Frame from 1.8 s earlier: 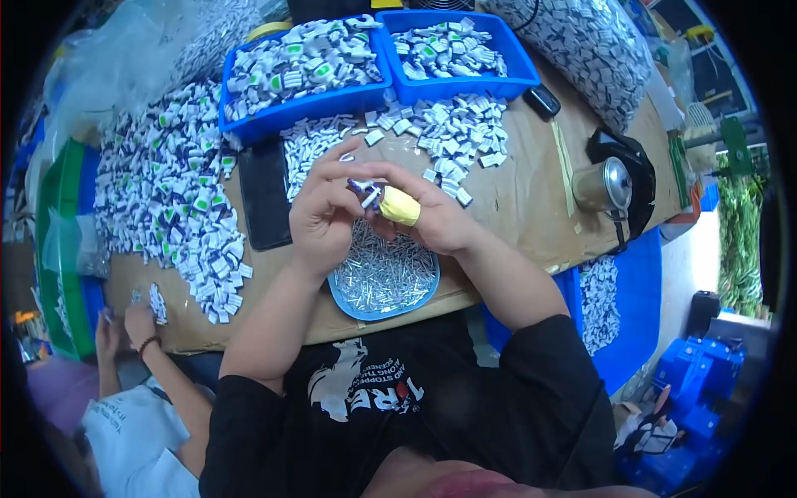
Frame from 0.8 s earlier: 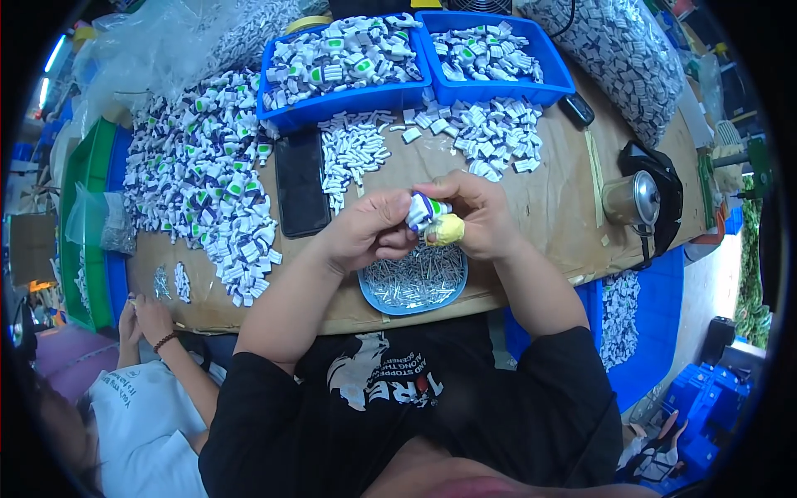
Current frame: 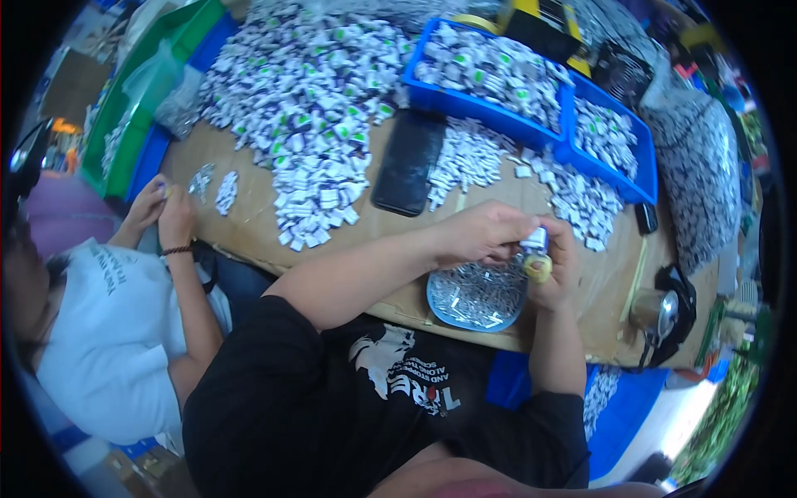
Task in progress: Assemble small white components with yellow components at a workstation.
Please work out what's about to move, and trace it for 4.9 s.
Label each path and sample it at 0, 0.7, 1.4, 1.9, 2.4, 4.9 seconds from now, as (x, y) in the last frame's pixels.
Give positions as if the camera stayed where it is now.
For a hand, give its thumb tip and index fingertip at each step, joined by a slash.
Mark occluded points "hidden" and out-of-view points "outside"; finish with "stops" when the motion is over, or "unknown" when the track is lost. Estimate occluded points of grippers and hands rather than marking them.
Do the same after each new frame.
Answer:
white, purple and green toy body: hidden hidden hidden (408, 100) (522, 205) (521, 216)
left hand: (537, 224)/(532, 249) (528, 224)/(509, 228) (376, 118)/(387, 98) (421, 107)/(410, 94) (516, 215)/(523, 189) (520, 221)/(521, 208)
right hand: (527, 266)/(538, 221) (518, 235)/(532, 223) (492, 281)/(474, 259) (491, 288)/(471, 278) (493, 279)/(477, 266) (509, 255)/(506, 243)

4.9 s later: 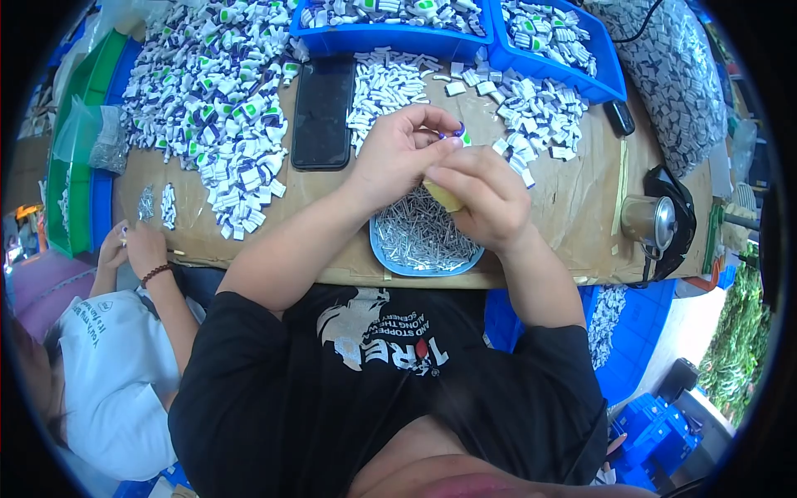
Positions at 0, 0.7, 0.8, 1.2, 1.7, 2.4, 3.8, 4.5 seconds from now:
white, purple and green toy body: (457, 134) (460, 123) (460, 122) (507, 104) (507, 109) (496, 115) (463, 136) (464, 131)
left hand: (455, 141)/(455, 126) (446, 143)/(450, 131) (445, 140)/(449, 126) (401, 115)/(399, 102) (416, 121)/(418, 120) (429, 117)/(434, 106) (448, 133)/(446, 127) (448, 132)/(444, 123)
right hand: (450, 183)/(436, 170) (465, 156)/(462, 123) (469, 156)/(461, 103) (513, 131)/(511, 84) (513, 131)/(511, 91) (500, 133)/(497, 93) (465, 159)/(452, 115) (465, 156)/(455, 111)

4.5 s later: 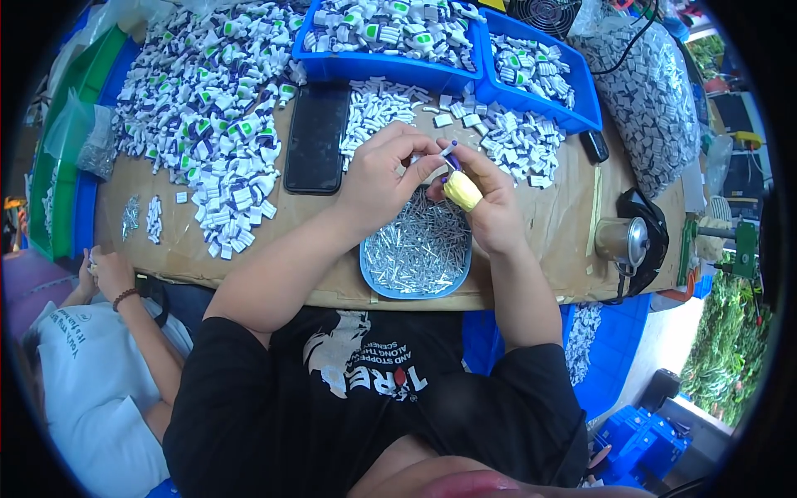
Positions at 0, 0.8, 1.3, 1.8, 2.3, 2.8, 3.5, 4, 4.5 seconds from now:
white, purple and green toy body: (452, 162) (461, 157) (442, 161) (445, 161) (441, 164) (447, 172) (448, 162) (456, 184) (453, 187)
white ribbed plastic plate: hidden (428, 155) (429, 154) (430, 157) (435, 163) (435, 161) (435, 159) (449, 182) (446, 185)
left hand: (437, 163)/(434, 154) (430, 149)/(440, 140) (426, 146)/(436, 131) (423, 151)/(438, 141) (427, 159)/(442, 142) (444, 154)/(442, 153) (432, 149)/(440, 161) (447, 170)/(450, 183) (444, 171)/(449, 186)
right hand: (453, 185)/(445, 143) (454, 176)/(460, 144) (444, 181)/(448, 149) (452, 181)/(448, 148) (441, 185)/(437, 148) (446, 188)/(455, 161) (446, 187)/(462, 155) (446, 197)/(456, 175) (438, 201)/(453, 177)

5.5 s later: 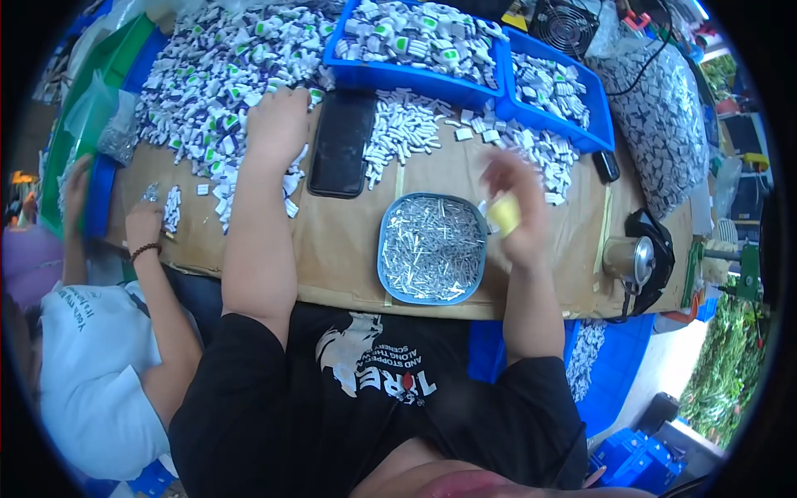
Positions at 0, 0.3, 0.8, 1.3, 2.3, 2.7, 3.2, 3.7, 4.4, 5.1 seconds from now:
white, purple and green toy body: hidden hidden (436, 116) (458, 161) (468, 178) (465, 187) (499, 157) (502, 153) (510, 170) (489, 203)
thin metal pin: hidden hidden hidden (479, 184) (478, 180) (459, 183) hidden hidden hidden hidden
left hand: (302, 113)/(300, 106) (290, 98)/(298, 86) (415, 131)/(414, 115) (450, 171)/(446, 146) (452, 182)/(459, 172) (447, 186)/(452, 185) (437, 162)/(437, 146) (433, 152)/(435, 140) (433, 154)/(431, 147) (460, 162)/(464, 180)
right hand: (497, 203)/(504, 159) (441, 259)/(407, 247) (438, 258)/(421, 250) (472, 208)/(487, 195) (490, 188)/(490, 178) (480, 194)/(484, 186) (491, 181)/(506, 151) (502, 178)/(509, 138) (498, 193)/(524, 155) (475, 222)/(509, 179)

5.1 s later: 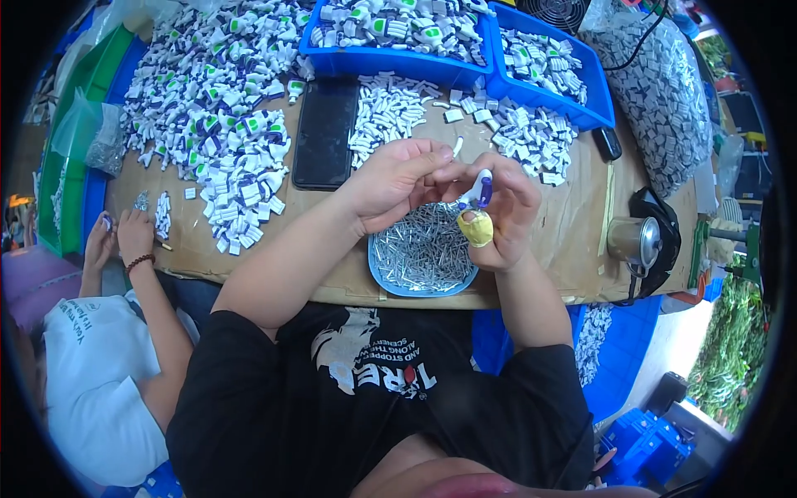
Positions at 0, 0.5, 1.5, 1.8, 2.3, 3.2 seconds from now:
white, purple and green toy body: (481, 189) (466, 153) (464, 153) (468, 152) (467, 149) (454, 160)
left hand: (449, 146)/(455, 165) (447, 155)/(446, 151) (452, 164)/(451, 147) (456, 163)/(463, 148) (435, 151)/(447, 133) (433, 158)/(446, 140)
right hand: (467, 210)/(501, 162) (468, 174)/(469, 133) (461, 177)/(462, 138) (461, 173)/(467, 142) (466, 165)/(470, 148) (453, 172)/(454, 157)

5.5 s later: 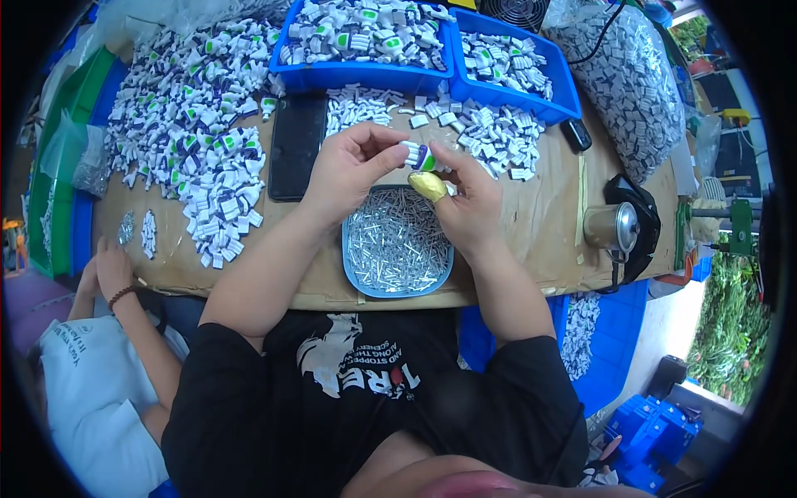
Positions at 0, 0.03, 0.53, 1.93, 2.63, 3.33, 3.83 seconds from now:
white, purple and green toy body: (423, 158) (423, 158) (417, 166) (421, 174) (421, 184) (435, 168) hidden
white ribbed plastic plate: (411, 153) (411, 154) (407, 164) (411, 176) (414, 178) (426, 167) hidden
left hand: (404, 154)/(407, 138) (404, 155)/(406, 139) (400, 169)/(402, 158) (409, 187)/(412, 169) (417, 178)/(419, 172) (373, 124)/(412, 150) (256, 112)/(256, 98)
right hand: (423, 177)/(432, 145) (423, 177)/(430, 145) (428, 182)/(422, 149) (434, 185)/(431, 163) (413, 197)/(424, 171) (409, 187)/(425, 142) (520, 156)/(529, 98)

